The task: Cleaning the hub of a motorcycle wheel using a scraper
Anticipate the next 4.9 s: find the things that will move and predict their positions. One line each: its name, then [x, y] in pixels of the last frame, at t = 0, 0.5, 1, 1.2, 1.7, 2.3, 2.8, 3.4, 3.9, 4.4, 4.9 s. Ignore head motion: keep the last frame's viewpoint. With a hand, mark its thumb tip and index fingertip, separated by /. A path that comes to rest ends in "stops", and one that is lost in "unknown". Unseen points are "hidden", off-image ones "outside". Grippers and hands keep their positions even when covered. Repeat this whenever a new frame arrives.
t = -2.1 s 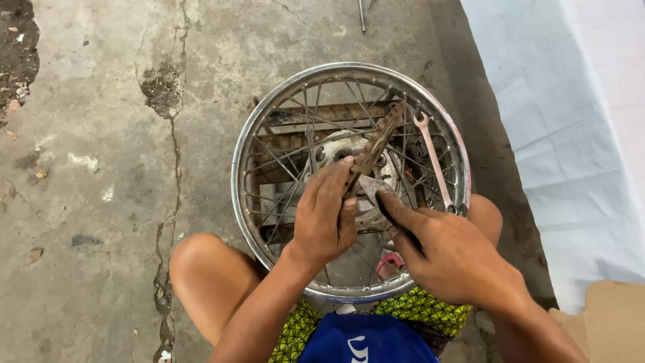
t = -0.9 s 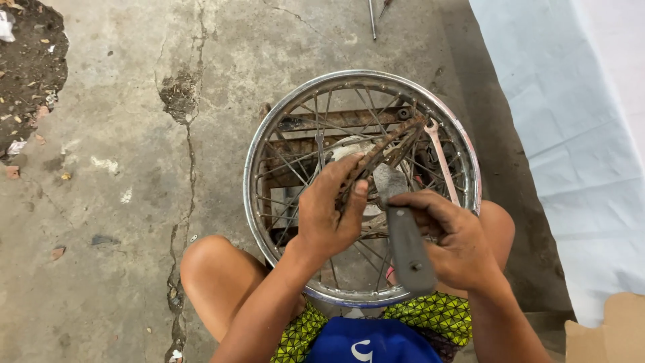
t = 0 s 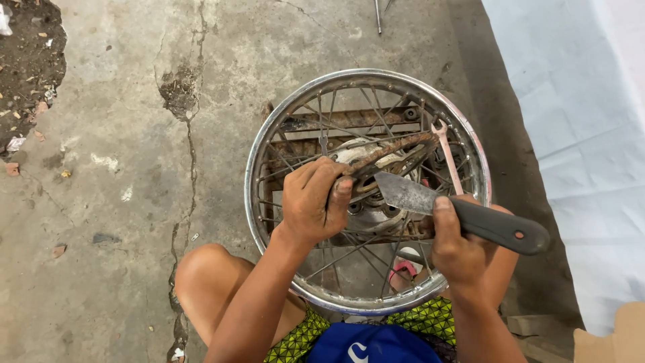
black-handled metal scraper: [459, 213] [453, 212] [454, 215] [428, 201] [458, 205] [414, 215] [439, 203] [447, 199] [457, 209] [426, 207] [467, 228]
rusty toothed sprocket: [384, 161] [385, 162] [384, 163] [385, 169] [395, 172] [390, 181] [388, 169] [389, 174] [387, 172] [390, 172] [381, 167]
left hand: [344, 177]/[358, 169] [345, 178]/[357, 170] [344, 180]/[357, 167] [350, 188]/[359, 176] [364, 195]/[365, 184] [358, 210]/[358, 190] [354, 198]/[356, 186] [348, 192]/[357, 184] [347, 186]/[357, 181] [350, 187]/[360, 181] [327, 157]/[346, 161]
right hand: [443, 201]/[444, 212] [441, 200]/[426, 208] [440, 206]/[431, 212] [421, 186]/[414, 206] [426, 196]/[426, 214] [421, 204]/[408, 223] [435, 191]/[423, 209] [433, 194]/[420, 205] [438, 202]/[430, 215] [423, 193]/[412, 215] [440, 222]/[436, 201]

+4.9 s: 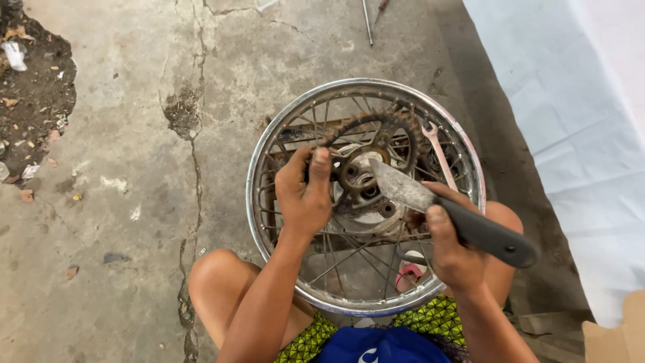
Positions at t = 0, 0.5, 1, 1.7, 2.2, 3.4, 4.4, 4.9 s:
black-handled metal scraper: [450, 214] [443, 189] [428, 191] [419, 189] [411, 192] [412, 196] [444, 191] [467, 159]
rusty toothed sprocket: [368, 161] [364, 179] [360, 180] [361, 183] [362, 183] [364, 184] [361, 184] [367, 184]
left hand: [316, 154]/[335, 158] [320, 150]/[313, 151] [328, 157]/[315, 155] [331, 159]/[318, 155] [332, 160]/[319, 156] [332, 159]/[317, 155] [329, 157]/[318, 154] [348, 156]/[334, 141]
right hand: [426, 210]/[421, 190] [435, 184]/[439, 168] [425, 190]/[426, 177] [420, 188]/[417, 175] [411, 190]/[407, 177] [414, 194]/[410, 182] [444, 190]/[443, 178] [473, 158]/[474, 145]

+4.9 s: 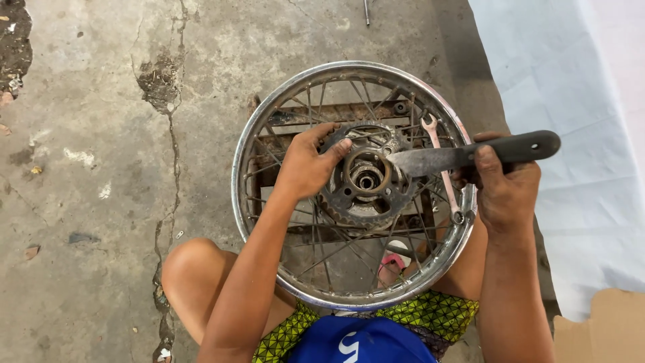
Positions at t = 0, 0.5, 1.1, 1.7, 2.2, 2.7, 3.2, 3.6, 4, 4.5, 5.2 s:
black-handled metal scraper: [474, 153] [462, 147] [460, 152] [465, 141] [464, 140] [466, 146] [465, 137] [456, 122] [438, 121] [442, 122] [449, 123]
right hand: [481, 152]/[481, 139] [468, 141]/[462, 138] [460, 146]/[456, 144] [465, 139]/[460, 133] [466, 136]/[460, 134] [473, 134]/[466, 134] [470, 124]/[466, 123] [478, 93]/[474, 84] [438, 85]/[436, 80] [447, 86]/[448, 84] [460, 89]/[460, 85]

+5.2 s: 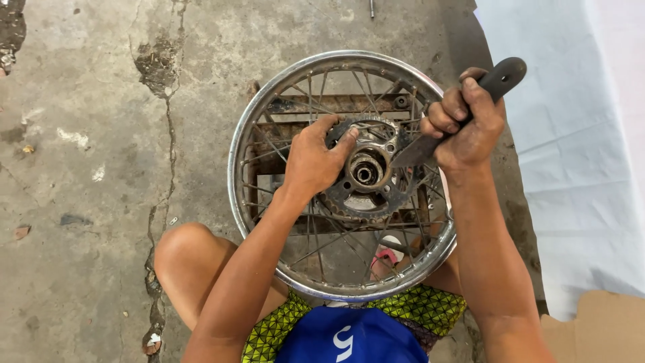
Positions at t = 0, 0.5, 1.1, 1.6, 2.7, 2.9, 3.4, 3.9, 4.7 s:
black-handled metal scraper: [457, 118] [457, 120] [449, 127] [446, 153] [572, 213] [556, 201] [440, 197] [415, 217] [392, 196]
left hand: [353, 135]/[336, 118] [351, 131]/[337, 118] [351, 128]/[336, 117] [352, 128]/[339, 118] [374, 204]/[383, 191] [367, 206]/[379, 189] [360, 172]/[360, 156] [346, 158]/[326, 127] [335, 158]/[327, 130]
right hand: [470, 83]/[470, 79] [470, 85]/[472, 81] [466, 92]/[467, 88] [469, 121]/[470, 118] [631, 210]/[605, 190] [622, 210]/[584, 177] [445, 213]/[458, 194] [421, 248]/[430, 218] [401, 223]/[397, 191]

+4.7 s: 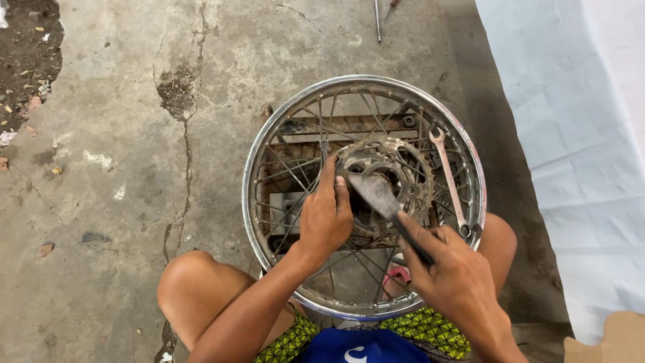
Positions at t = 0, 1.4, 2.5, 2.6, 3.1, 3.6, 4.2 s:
black-handled metal scraper: [397, 219] [411, 210] [419, 207] [419, 206] [422, 213] [428, 202] [435, 195]
left hand: [341, 181]/[333, 154] [344, 184]/[329, 155] [346, 179]/[333, 147] [357, 178]/[333, 147] [348, 176]/[333, 150] stops
right hand: [406, 246]/[402, 214] [416, 230]/[414, 197] [419, 230]/[398, 188] [411, 219]/[398, 186] [413, 223]/[398, 194] [427, 206]/[410, 187] [437, 210]/[407, 181]

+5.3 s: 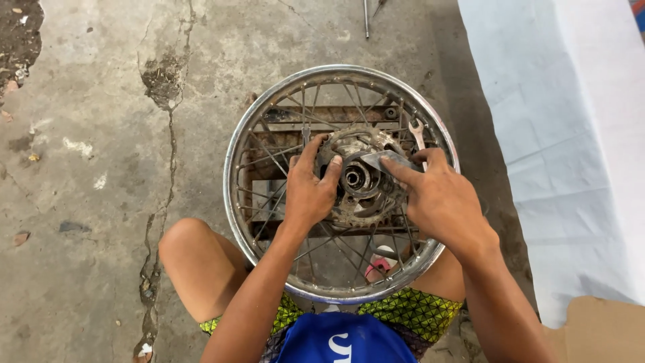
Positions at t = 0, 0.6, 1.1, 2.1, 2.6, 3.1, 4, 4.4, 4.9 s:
black-handled metal scraper: [415, 171] [415, 210] [399, 229] [423, 208] [423, 207] [422, 208] [427, 207] [423, 204] [410, 211]
left hand: [336, 158]/[324, 133] [329, 158]/[317, 134] stops
right hand: [412, 188]/[388, 167] [410, 217]/[391, 198] [399, 242]/[378, 209] [413, 223]/[404, 199] [414, 219]/[410, 188] [428, 219]/[409, 185] [422, 214]/[413, 183] [413, 210]/[410, 188] [407, 218]/[397, 191]

